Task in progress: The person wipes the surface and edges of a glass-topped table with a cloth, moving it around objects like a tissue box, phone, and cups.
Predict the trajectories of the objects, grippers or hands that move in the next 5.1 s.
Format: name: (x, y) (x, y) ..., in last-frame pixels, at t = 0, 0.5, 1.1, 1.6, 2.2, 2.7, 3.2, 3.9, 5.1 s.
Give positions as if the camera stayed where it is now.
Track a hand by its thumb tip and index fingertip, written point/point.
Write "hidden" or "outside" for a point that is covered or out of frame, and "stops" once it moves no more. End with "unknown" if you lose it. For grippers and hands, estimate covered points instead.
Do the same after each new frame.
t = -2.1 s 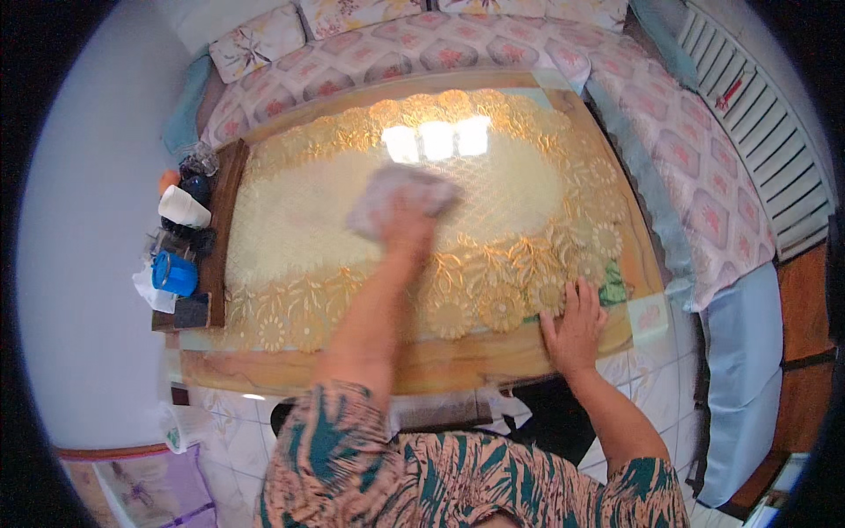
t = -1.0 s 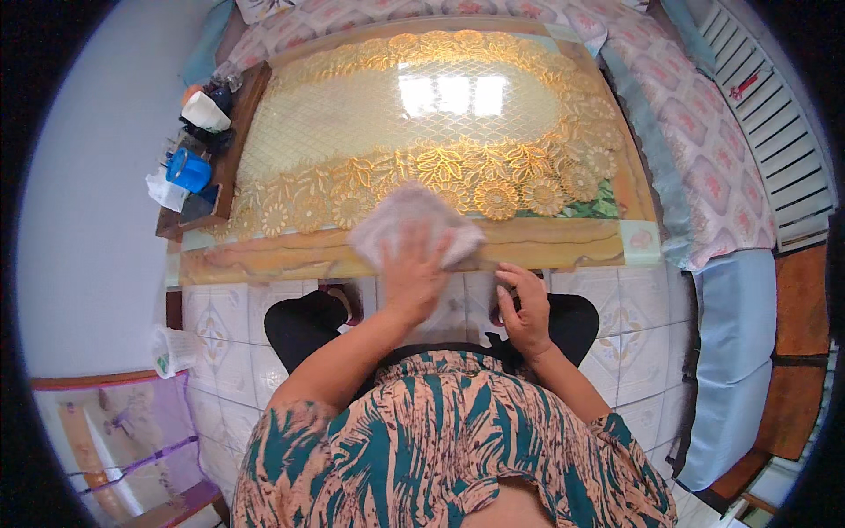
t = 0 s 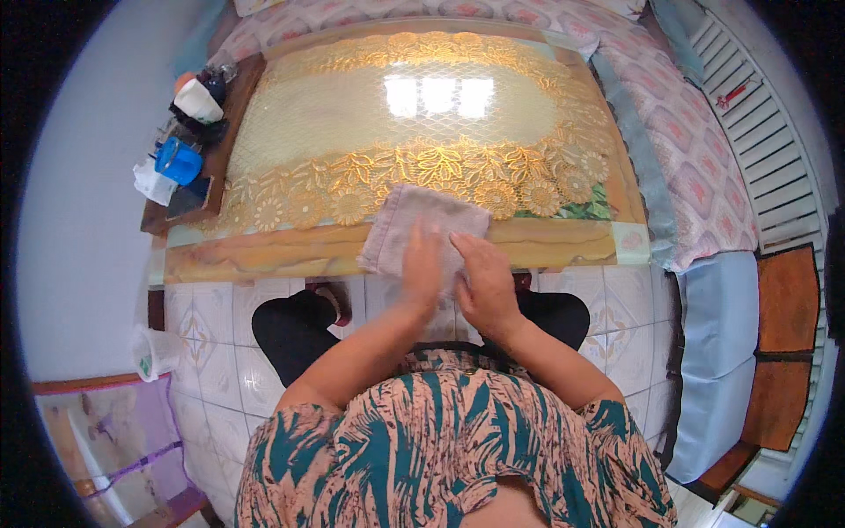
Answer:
folded pale pink cloth: (424, 234) (449, 223) (556, 228) (529, 166) (469, 214) (615, 172) (400, 174) (633, 179) (480, 208)
left hand: (436, 235)/(422, 214) (351, 236)/(349, 220) (355, 223)/(347, 201) (351, 226)/(346, 203) (355, 228)/(348, 205) (362, 233)/(354, 207) (361, 233)/(354, 212) (356, 234)/(351, 214) (358, 221)/(354, 203)
right hand: (452, 281)/(451, 241) (415, 260)/(422, 213) (515, 238)/(524, 215) (483, 175)/(508, 147) (453, 242)/(448, 207) (579, 165)/(600, 151) (387, 217)/(373, 177) (608, 172)/(626, 160) (466, 237)/(466, 202)

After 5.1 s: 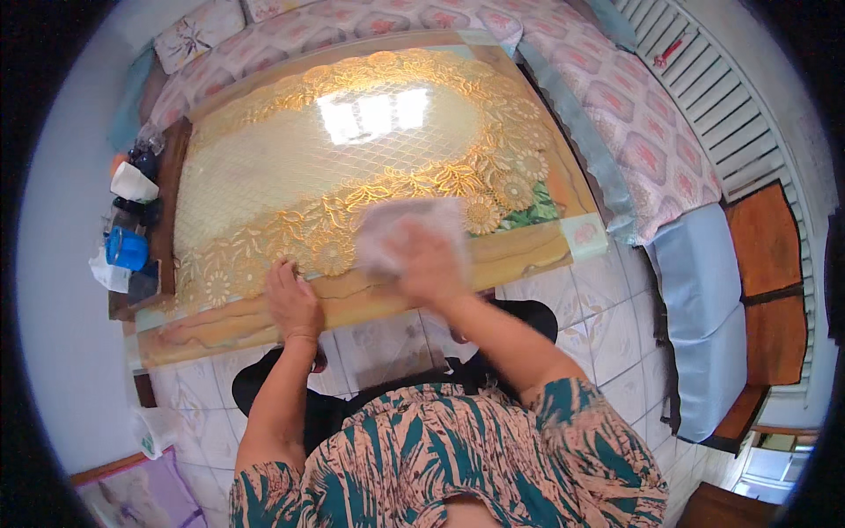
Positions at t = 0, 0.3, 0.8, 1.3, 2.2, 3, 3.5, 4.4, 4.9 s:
folded pale pink cloth: (413, 239) (573, 211) (386, 170) (501, 203) (399, 277) (390, 239) (401, 186) (526, 165) (282, 180)
left hand: (299, 281)/(290, 264) (304, 288)/(293, 269) (303, 291)/(292, 272) (301, 287)/(291, 270) (304, 272)/(295, 258) (225, 298)/(206, 290) (228, 299)/(209, 291) (225, 311)/(207, 301) unknown
right hand: (406, 271)/(398, 236) (542, 207)/(562, 193) (363, 199)/(364, 167) (470, 223)/(482, 191) (396, 317)/(378, 282) (402, 277)/(383, 245) (377, 213)/(386, 184) (498, 162)/(520, 149) (286, 206)/(272, 185)

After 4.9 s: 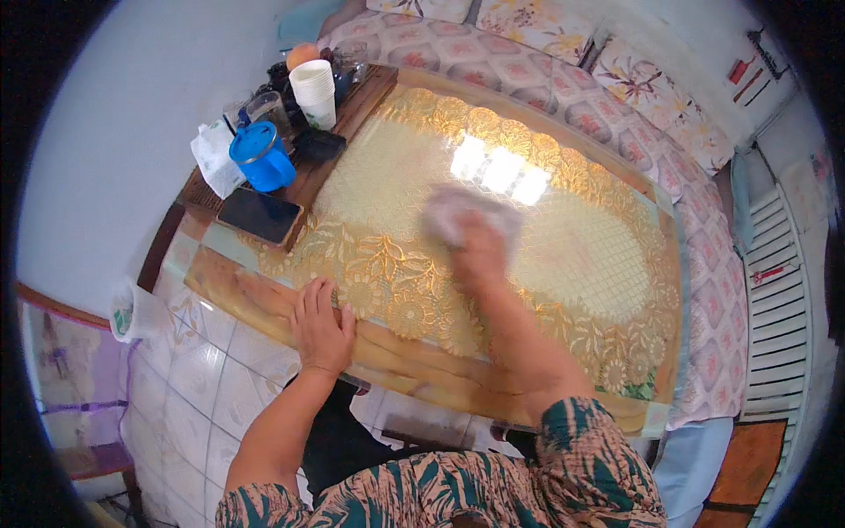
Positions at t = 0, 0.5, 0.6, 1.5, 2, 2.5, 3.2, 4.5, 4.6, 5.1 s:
folded pale pink cloth: (471, 222) (661, 352) (608, 269) (606, 339) (444, 336) (418, 350) (352, 318) (249, 281) (221, 270) (190, 248)
right hand: (459, 248)/(458, 218) (638, 326)/(656, 330) (583, 256)/(604, 254) (581, 345)/(601, 327) (412, 359)/(418, 326) (495, 373)/(507, 350) (536, 368)/(555, 348) (554, 365)/(568, 345) (544, 367)/(558, 344) (529, 380)/(546, 354)

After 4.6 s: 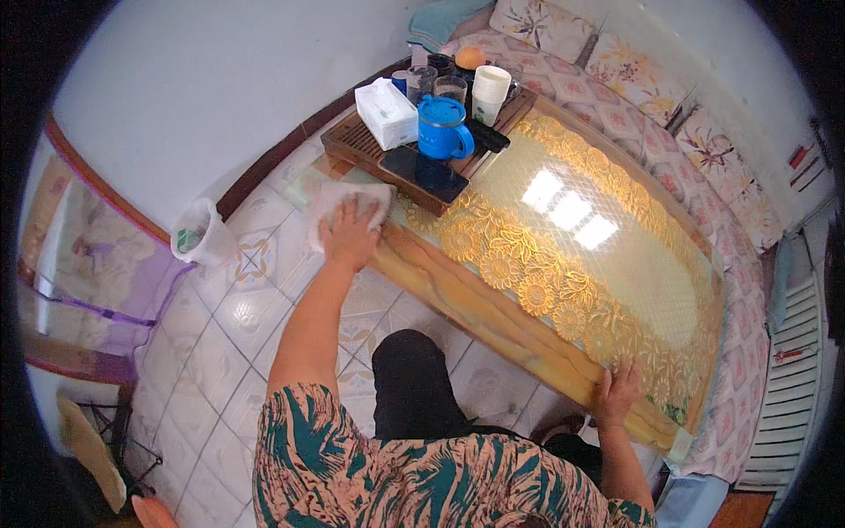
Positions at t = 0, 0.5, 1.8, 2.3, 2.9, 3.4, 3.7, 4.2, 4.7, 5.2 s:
folded pale pink cloth: (349, 215) (310, 187) (461, 285) (331, 206) (292, 192) (434, 268) (560, 341) (575, 349) (661, 408) (545, 337)
left hand: (377, 231)/(374, 204) (333, 190)/(327, 168) (491, 323)/(496, 291) (358, 218)/(351, 190) (314, 203)/(316, 187) (458, 300)/(465, 265) (578, 381)/(589, 348) (511, 304)/(508, 274) (494, 287)/(488, 263) (482, 284)/(481, 262)
right hand: (609, 375)/(624, 357) (598, 382)/(616, 362) (591, 368)/(610, 349) (595, 378)/(613, 357) (593, 383)/(612, 360) (587, 371)/(608, 352) (600, 375)/(617, 358) (534, 359)/(565, 331) (637, 408)/(661, 400) (518, 360)/(531, 329)

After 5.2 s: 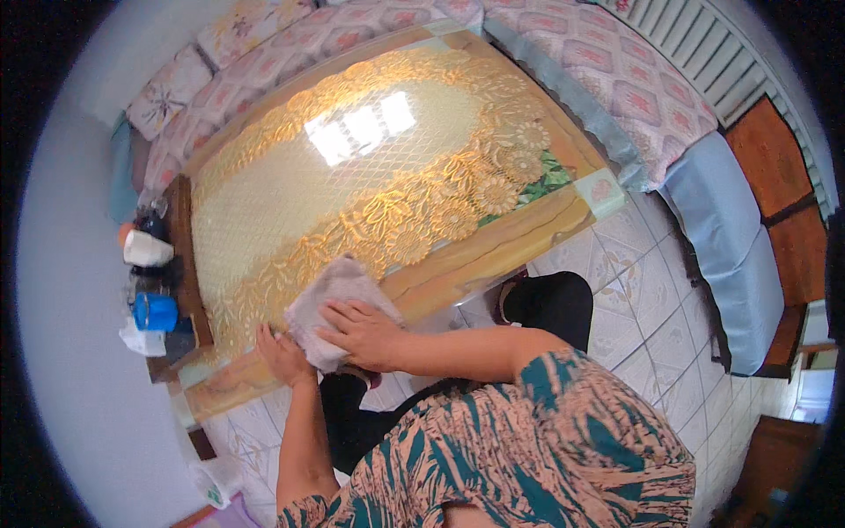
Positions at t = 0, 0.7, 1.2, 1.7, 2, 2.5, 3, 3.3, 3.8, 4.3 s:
folded pale pink cloth: (342, 312) (567, 197) (354, 208) (533, 168) (352, 258) (458, 87) (575, 144) (560, 193) (493, 215) (494, 148)
left hand: (280, 335)/(264, 324) (277, 343)/(259, 331) (278, 346)/(261, 333) (279, 353)/(263, 339) (278, 355)/(262, 345) (276, 359)/(261, 351) (277, 348)/(261, 338) (279, 340)/(262, 329) (281, 340)/(264, 329) (286, 343)/(266, 331)
right hand: (349, 349)/(321, 327) (544, 227)/(549, 195) (353, 249)/(335, 224) (518, 205)/(516, 167) (364, 303)/(331, 277) (434, 106)/(440, 86) (556, 160)/(561, 133) (534, 217)/(539, 185) (482, 257)/(482, 214) (467, 168)/(469, 136)

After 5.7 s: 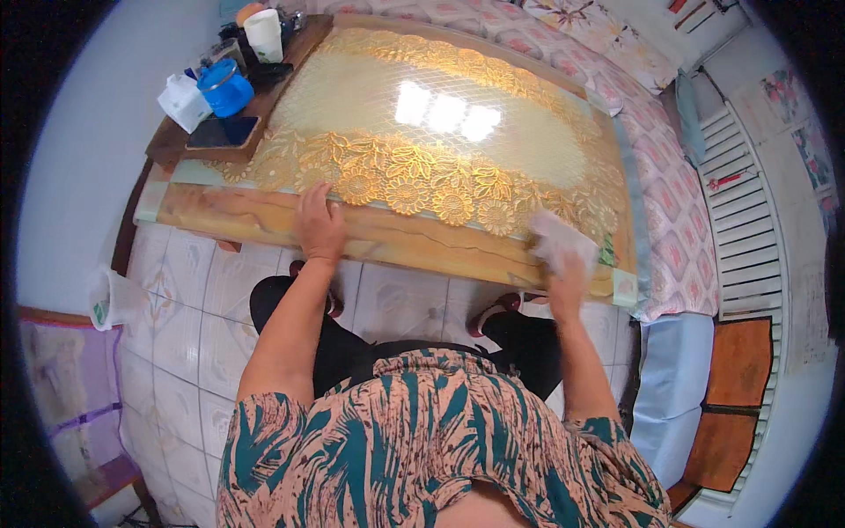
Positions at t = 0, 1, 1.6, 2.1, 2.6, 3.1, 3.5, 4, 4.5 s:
folded pale pink cloth: (564, 246) (384, 230) (367, 201) (367, 186) (407, 150) (443, 236) (461, 135) (311, 111) (424, 217)
left hand: (332, 205)/(327, 184) (357, 245)/(329, 220) (370, 210)/(355, 168) (397, 215)/(397, 182) (432, 177)/(434, 148) (454, 274)/(473, 242) (484, 169)/(487, 144) (342, 124)/(336, 102) (448, 250)/(455, 218)
right hand: (546, 274)/(555, 250) (537, 252)/(549, 237) (539, 250)/(555, 239) (537, 254)/(554, 242) (540, 261)/(555, 249) (540, 261)/(555, 248) (544, 266)/(558, 251) (545, 267)/(559, 253) (546, 254)/(561, 244)

